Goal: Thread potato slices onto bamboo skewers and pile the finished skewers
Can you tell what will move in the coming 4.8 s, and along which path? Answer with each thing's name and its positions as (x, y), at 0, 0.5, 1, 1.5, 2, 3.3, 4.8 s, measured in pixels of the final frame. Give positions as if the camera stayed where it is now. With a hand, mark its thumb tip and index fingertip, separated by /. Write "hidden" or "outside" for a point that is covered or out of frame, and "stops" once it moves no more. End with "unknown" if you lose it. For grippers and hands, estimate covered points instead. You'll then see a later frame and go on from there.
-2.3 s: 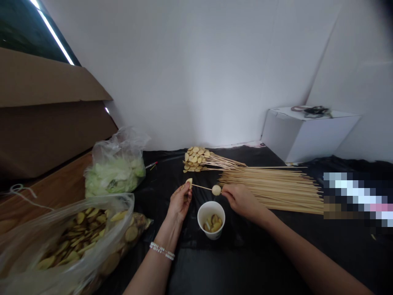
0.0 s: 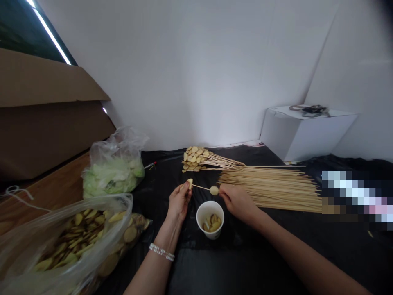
half-moon potato slice: (190, 183) (191, 183) (191, 182) (191, 182) (192, 182) (204, 186) (205, 187)
left hand: (190, 182)/(189, 184) (192, 183)/(190, 185) (192, 183)/(190, 185) (193, 183)/(191, 185) (193, 183)/(191, 185) (200, 183)/(200, 187) (185, 183)/(183, 182)

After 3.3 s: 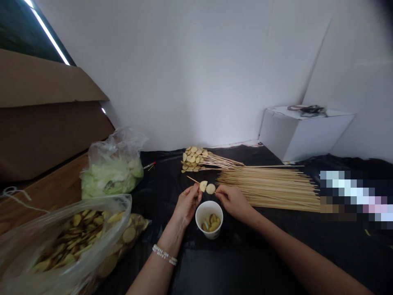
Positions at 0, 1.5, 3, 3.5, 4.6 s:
left hand: (199, 183)/(199, 187) (184, 184)/(182, 182) (185, 184)/(185, 183) (188, 184)/(187, 184) (189, 185)/(189, 183)

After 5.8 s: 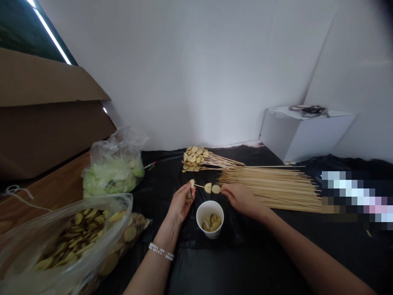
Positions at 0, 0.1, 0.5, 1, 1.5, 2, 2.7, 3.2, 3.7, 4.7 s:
half-moon potato slice: (192, 184) (192, 183) (191, 184) (192, 184) (192, 183) (193, 183) (192, 184) (196, 186) (199, 187) (201, 180)
left hand: (191, 184)/(194, 182) (190, 185)/(192, 182) (189, 184)/(192, 182) (191, 184)/(193, 182) (193, 184)/(194, 182) (193, 184)/(195, 183) (192, 184)/(191, 183) (196, 186)/(195, 184) (200, 187)/(199, 186) (192, 193)/(190, 177)

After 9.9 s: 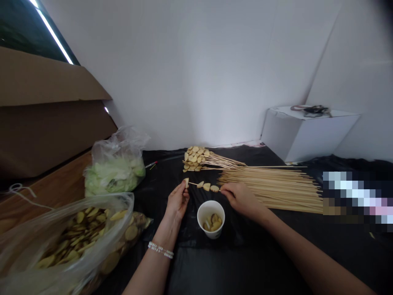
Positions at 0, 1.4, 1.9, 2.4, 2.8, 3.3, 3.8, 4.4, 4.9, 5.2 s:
bamboo skewer with round potato slice: (215, 188) (215, 189) (214, 190) (214, 191) (214, 191) (214, 190) (213, 190) (223, 177) (227, 160) (209, 155)
half-moon potato slice: (207, 187) (207, 188) (206, 189) (207, 189) (206, 189) (206, 189) (205, 188) (215, 174) (221, 157) (204, 153)
half-moon potato slice: (200, 185) (201, 186) (200, 186) (200, 186) (201, 186) (200, 187) (199, 185) (210, 172) (217, 153) (199, 152)
half-moon potato slice: (186, 183) (188, 183) (189, 183) (189, 183) (190, 183) (192, 184) (194, 184) (205, 169) (211, 152) (194, 150)
left hand: (186, 182)/(185, 183) (189, 181)/(188, 183) (190, 182)/(189, 184) (191, 182)/(190, 184) (192, 183)/(191, 184) (194, 183)/(192, 185) (195, 182)/(194, 184) (197, 183)/(201, 186) stops
right hand: (223, 191)/(221, 197) (223, 192)/(223, 199) (223, 193)/(223, 199) (223, 193)/(223, 199) (223, 194)/(223, 200) (221, 194)/(220, 199) (220, 193)/(218, 197) (230, 182)/(228, 185) (231, 164)/(230, 165) (215, 158)/(213, 158)

